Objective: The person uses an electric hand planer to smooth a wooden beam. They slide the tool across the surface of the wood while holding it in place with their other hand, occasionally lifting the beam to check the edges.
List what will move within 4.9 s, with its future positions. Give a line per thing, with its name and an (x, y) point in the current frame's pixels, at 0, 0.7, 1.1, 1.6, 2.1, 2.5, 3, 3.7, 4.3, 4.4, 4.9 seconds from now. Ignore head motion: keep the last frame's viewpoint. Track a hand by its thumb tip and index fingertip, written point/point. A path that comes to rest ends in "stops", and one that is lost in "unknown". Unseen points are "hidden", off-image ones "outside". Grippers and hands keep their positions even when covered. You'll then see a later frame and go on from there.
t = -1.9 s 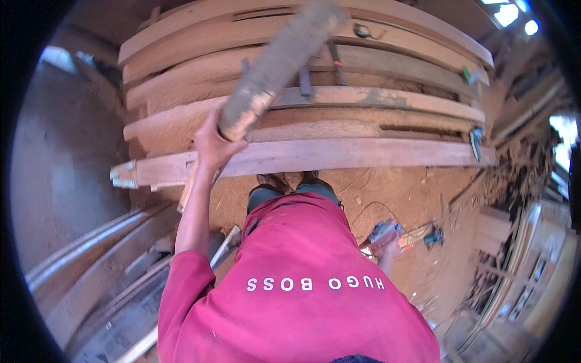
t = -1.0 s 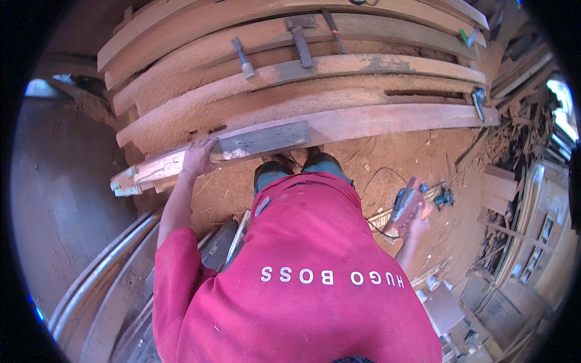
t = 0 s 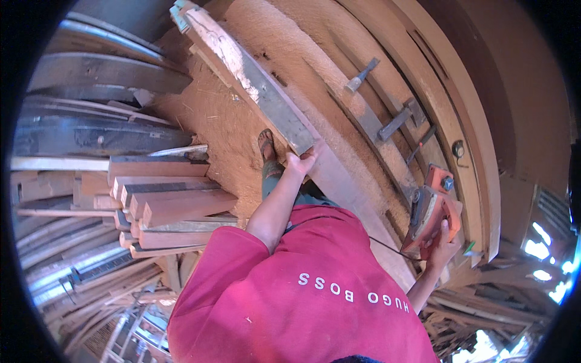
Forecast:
wooden beam: (254, 86) (211, 47) (213, 48) (253, 81) (269, 99) (263, 88) (263, 88) (270, 93) (289, 125) (243, 67) (245, 76)
orange electric hand planer: (430, 213) (416, 191) (416, 192) (411, 188) (359, 166) (299, 157) (273, 128) (312, 169) (242, 79) (261, 105) (281, 126)
left hand: (289, 143)/(309, 139) (200, 107)/(244, 81) (198, 106)/(245, 81) (261, 136)/(291, 120) (284, 154)/(305, 152) (250, 141)/(274, 137) (254, 145)/(277, 140) stops
right hand: (445, 222)/(441, 221) (429, 200)/(426, 203) (429, 199)/(427, 202) (425, 196)/(422, 200) (381, 187)/(373, 194) (309, 182)/(314, 181) (283, 145)/(287, 141) (323, 194)/(325, 195) (240, 71)/(246, 76) (262, 106)/(265, 101) (292, 145)/(297, 148)

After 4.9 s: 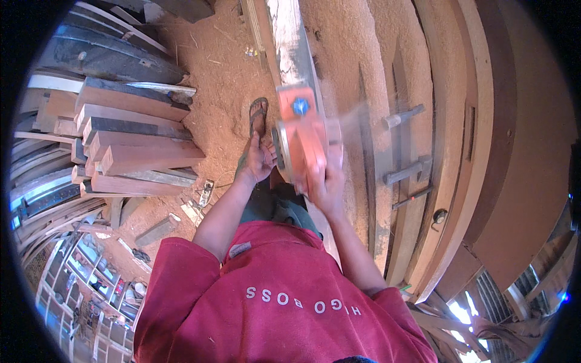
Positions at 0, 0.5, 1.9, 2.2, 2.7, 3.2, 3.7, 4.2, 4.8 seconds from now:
wooden beam: (292, 54) (301, 95) (289, 53) (289, 53) (289, 53) outside (288, 33) (289, 56) (289, 56)
orange electric hand planer: (304, 136) (289, 26) outside (299, 117) (303, 144) (281, 2) outside (299, 96) (305, 131)
left hand: (256, 131)/(285, 135) (263, 131)/(282, 135) (282, 165)/(288, 150) (276, 179)/(279, 172) (294, 209)/(299, 199) (298, 128)/(281, 114) (291, 113)/(278, 98) (196, 147)/(210, 159) (203, 154)/(217, 168)
right hand: (309, 168)/(308, 167) (287, 9)/(295, 9) outside (303, 133)/(310, 113) (307, 174)/(305, 175) (286, 9)/(286, 12) outside (299, 107)/(303, 97) (309, 158)/(305, 161)

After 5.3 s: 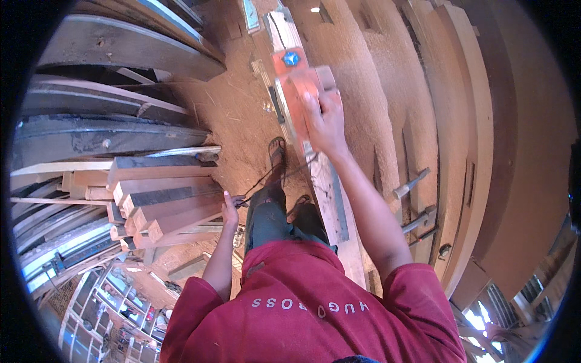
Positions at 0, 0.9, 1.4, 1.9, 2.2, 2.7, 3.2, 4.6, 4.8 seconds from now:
orange electric hand planer: (300, 95) (342, 234) (334, 199) (295, 39) (296, 48) (334, 245) (327, 213) (326, 187) (339, 248)
left hand: (225, 191)/(244, 197) (247, 222)/(255, 226) (237, 216)/(248, 220) (221, 178)/(243, 179) (221, 176)/(244, 175) (252, 228)/(257, 231) (237, 222)/(248, 225) (230, 213)/(244, 214) (244, 226)/(255, 229)
right hand: (305, 97)/(307, 101) (344, 254)/(343, 245) (340, 221)/(336, 218) (296, 20)/(297, 25) (298, 7)/(301, 9) (336, 266)/(337, 256) (332, 238)/(329, 233) (329, 195)/(328, 188) (340, 269)/(340, 261)

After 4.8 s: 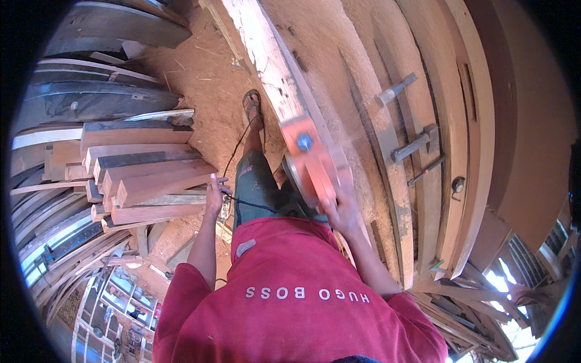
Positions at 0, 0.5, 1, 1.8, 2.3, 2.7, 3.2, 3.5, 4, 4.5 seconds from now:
wooden beam: (275, 73) (275, 73) (275, 73) (275, 73) (280, 90) (288, 95) (241, 28) (251, 31) (267, 24) (291, 17)
orange electric hand planer: (313, 168) (295, 116) outside (247, 37) (352, 211) (395, 224) (395, 216) (394, 214) (390, 211) (389, 208)
left hand: (210, 174)/(226, 179) (205, 166)/(221, 172) (179, 129)/(202, 135) (197, 158)/(216, 163) (282, 149)/(305, 160) (293, 143)/(307, 134) (226, 171)/(293, 117) (231, 171)/(302, 121) (236, 169)/(310, 123) (262, 170)/(337, 127)
right hand: (319, 197)/(320, 190) (301, 141)/(301, 144) outside (236, 28)/(249, 28) (365, 230)/(360, 235) (401, 244)/(391, 251) (404, 235)/(394, 240) (405, 235)/(392, 238) (403, 232)/(391, 231) (407, 229)/(393, 229)

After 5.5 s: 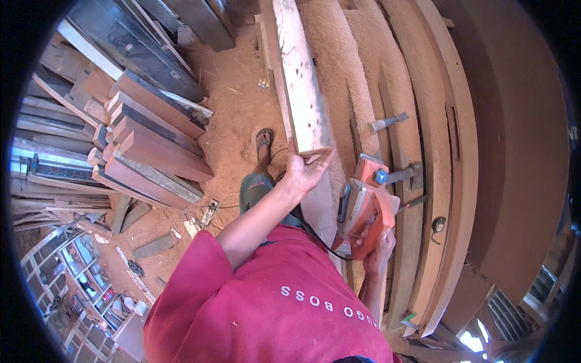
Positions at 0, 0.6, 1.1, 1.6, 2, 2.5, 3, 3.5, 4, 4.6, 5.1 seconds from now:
wooden beam: (301, 80) (293, 74) (290, 55) (296, 79) (293, 63) (287, 30) (297, 68) (292, 57) (296, 64) (295, 73) (297, 80)
orange electric hand planer: (367, 207) (312, 142) (296, 103) (283, 17) (302, 125) (287, 48) (288, 14) (310, 108) (291, 9) (313, 138) (288, 18)
left hand: (288, 138)/(316, 139) (265, 125)/(262, 121) (277, 111)/(280, 89) (284, 108)/(284, 88) (282, 108)/(281, 87) (277, 114)/(279, 99) (285, 106)/(285, 86) stops
right hand: (385, 231)/(372, 224) (318, 155)/(311, 162) (299, 120)/(297, 132) (285, 7)/(285, 19) (302, 141)/(302, 147) (291, 50)/(291, 60) (292, 1)/(295, 12) (319, 124)/(314, 138) outside/(297, 1) (321, 157)/(316, 168) (294, 6)/(294, 20)

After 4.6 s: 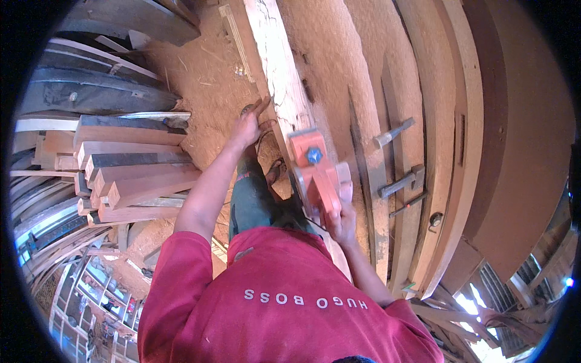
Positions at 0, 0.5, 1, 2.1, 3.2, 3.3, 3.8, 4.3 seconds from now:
wooden beam: (284, 86) (291, 105) (297, 144) (287, 73) (272, 23) (296, 129) (290, 78) (285, 99)
orange electric hand planer: (318, 180) (269, 22) (272, 69) outside (270, 66) (258, 36) outside (328, 215)
left hand: (274, 123)/(269, 97) (273, 128)/(268, 101) (268, 126)/(264, 104) (271, 129)/(270, 104) (267, 132)/(267, 107) (270, 130)/(269, 106) (269, 130)/(269, 107) (270, 151)/(271, 152)
right hand: (330, 209)/(324, 209) (277, 4)/(278, 22) (276, 65)/(281, 67) outside (279, 75)/(279, 86) (266, 33)/(269, 44) outside (338, 239)/(336, 238)

